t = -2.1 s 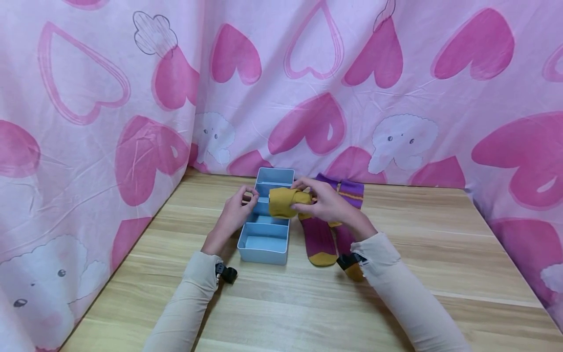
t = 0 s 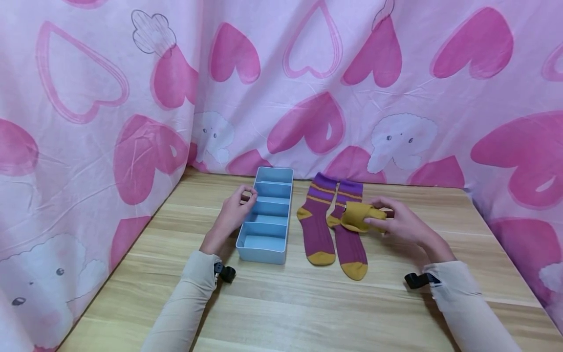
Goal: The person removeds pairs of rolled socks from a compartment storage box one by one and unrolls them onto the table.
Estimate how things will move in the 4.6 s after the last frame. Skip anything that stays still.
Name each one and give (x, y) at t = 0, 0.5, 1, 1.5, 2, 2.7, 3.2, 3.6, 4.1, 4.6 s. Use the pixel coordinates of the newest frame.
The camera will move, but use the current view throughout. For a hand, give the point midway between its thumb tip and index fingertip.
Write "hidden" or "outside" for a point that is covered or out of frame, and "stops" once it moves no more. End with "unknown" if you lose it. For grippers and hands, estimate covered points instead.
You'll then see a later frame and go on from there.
pair of mustard yellow socks with striped cuffs: (362, 217) (370, 222) (374, 224) (376, 224) (377, 224) (376, 222) (375, 221) (377, 221) (377, 224) (378, 226)
left hand: (257, 195) (256, 195) (265, 194) (325, 219) (364, 233) (375, 242) (375, 244) (375, 248) (378, 248) (380, 255)
right hand: (368, 215) (375, 221) (378, 225) (379, 221) (377, 222) (377, 220) (378, 216) (380, 213) stops

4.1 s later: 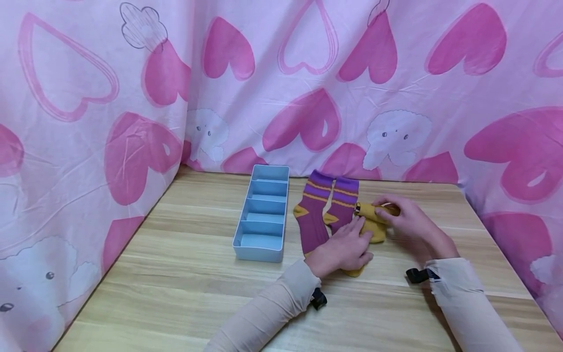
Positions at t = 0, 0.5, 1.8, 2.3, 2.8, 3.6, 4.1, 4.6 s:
left hand: (375, 245) (376, 252) (379, 258) (380, 259) stops
right hand: (377, 210) (377, 207) (378, 208) (376, 212) (378, 207) (380, 202) stops

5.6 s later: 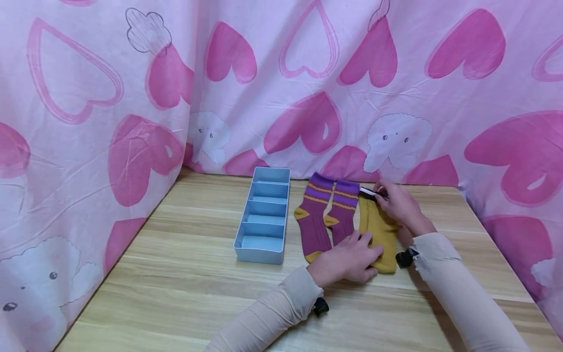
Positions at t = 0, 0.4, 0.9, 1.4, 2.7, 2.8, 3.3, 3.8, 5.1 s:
left hand: (381, 267) (382, 268) (382, 270) (383, 271) (373, 231) (372, 231) (370, 234) (368, 238) (376, 244)
right hand: (378, 194) (377, 196) (378, 196) (385, 195) (385, 202) (384, 205) (388, 211) (393, 209) (404, 218)

